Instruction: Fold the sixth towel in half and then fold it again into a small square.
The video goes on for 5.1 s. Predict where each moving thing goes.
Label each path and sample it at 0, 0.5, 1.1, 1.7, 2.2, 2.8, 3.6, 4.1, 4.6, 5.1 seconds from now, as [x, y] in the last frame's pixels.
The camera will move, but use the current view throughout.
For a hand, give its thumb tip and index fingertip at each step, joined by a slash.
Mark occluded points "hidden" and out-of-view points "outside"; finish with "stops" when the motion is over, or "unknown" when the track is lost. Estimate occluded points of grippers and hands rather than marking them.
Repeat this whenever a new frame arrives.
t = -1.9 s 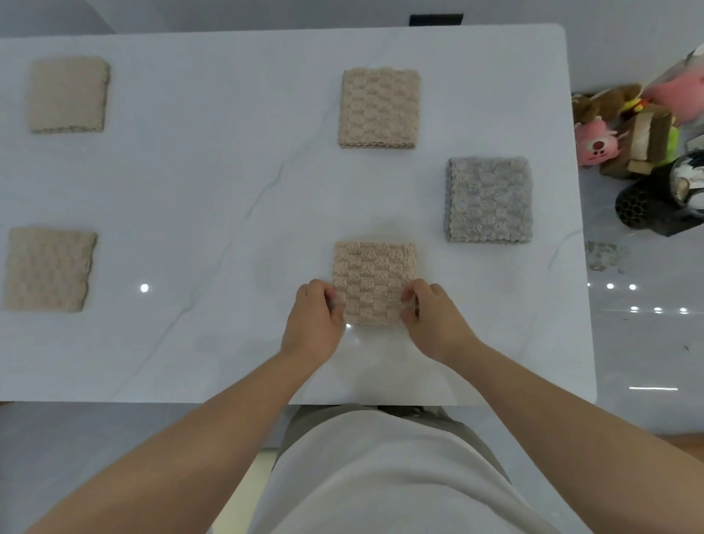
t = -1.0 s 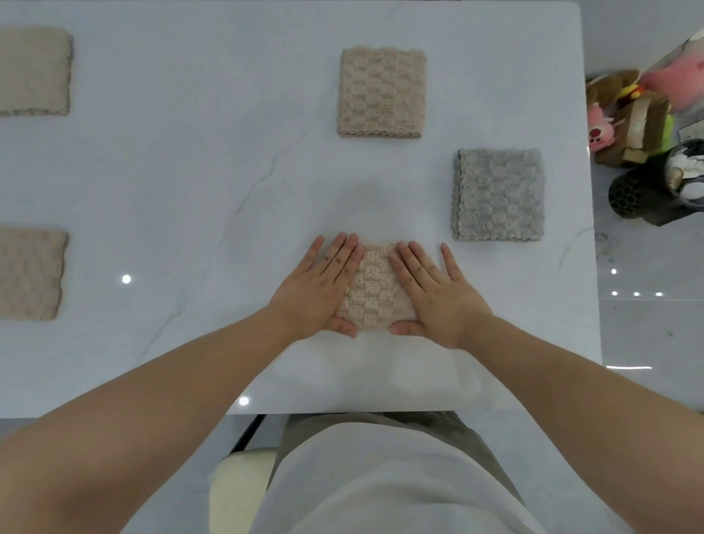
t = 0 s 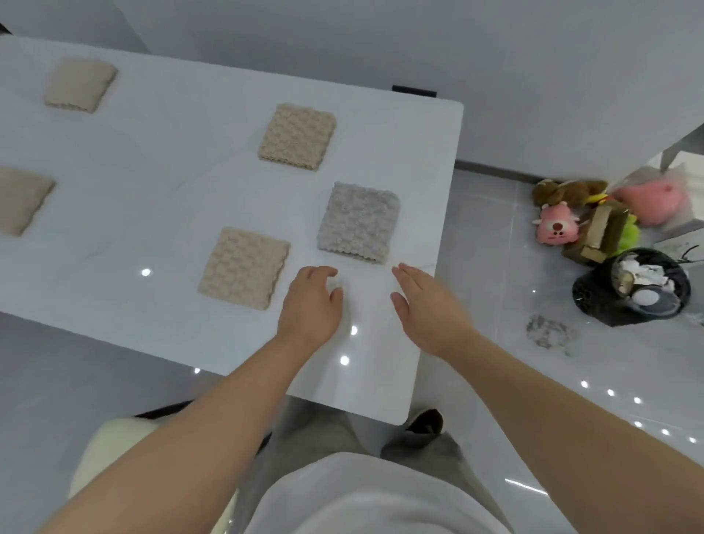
grey folded towel: [359, 222] [359, 222] [362, 220] [369, 216] stops
left hand: [336, 287]/[334, 270] [364, 270]/[363, 281] [365, 244]/[375, 255] [367, 238]/[355, 250] [396, 221]/[343, 219] [362, 191]/[327, 190] [294, 143]/[270, 141] [296, 129]/[269, 132] [272, 130]/[256, 136] [305, 196]/[296, 196]
right hand: [397, 290]/[398, 262] [416, 225]/[413, 225] [391, 203]/[394, 206] [391, 197]/[392, 184] [393, 219]/[347, 192] [372, 168]/[354, 154] [312, 112]/[277, 104] [299, 113]/[278, 108] [281, 88]/[270, 88] [319, 126]/[308, 133]

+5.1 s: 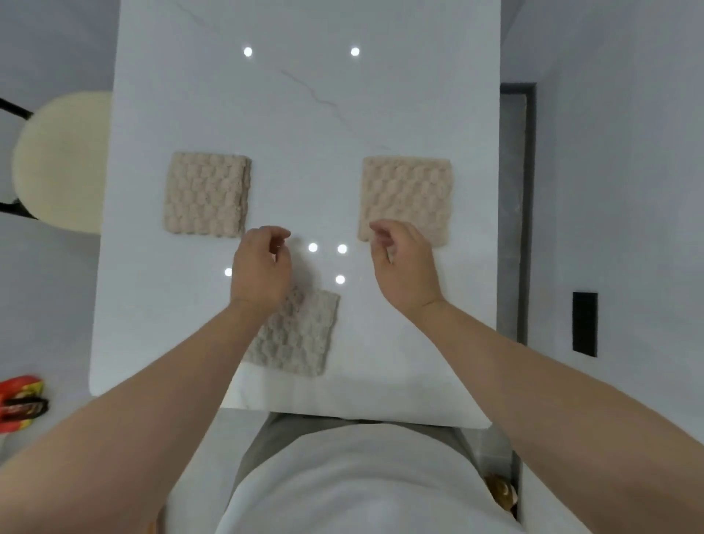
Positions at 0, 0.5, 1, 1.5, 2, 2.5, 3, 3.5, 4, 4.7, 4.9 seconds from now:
left hand: [279, 246]/[286, 232] [245, 319]/[239, 309] [156, 324]/[158, 314] outside outside outside outside outside outside outside outside
right hand: [378, 240]/[373, 226] [327, 313]/[339, 296] [259, 314]/[273, 294] [92, 276]/[87, 261] outside [25, 97]/[32, 89] outside outside outside outside outside

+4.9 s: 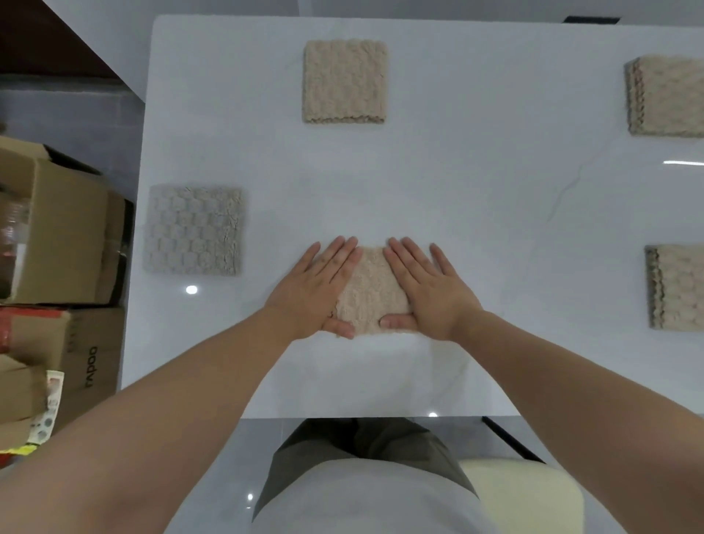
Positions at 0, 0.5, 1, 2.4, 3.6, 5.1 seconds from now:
left hand: [359, 331]/[351, 248] [363, 336]/[352, 254] [290, 296]/[280, 248] [172, 270]/[180, 188] [174, 112]/[215, 108] [352, 79]/[402, 80]
right hand: [380, 318]/[391, 249] [385, 332]/[396, 260] [351, 287]/[348, 272] [186, 260]/[217, 196] [215, 205]/[254, 195] [352, 85]/[397, 105]

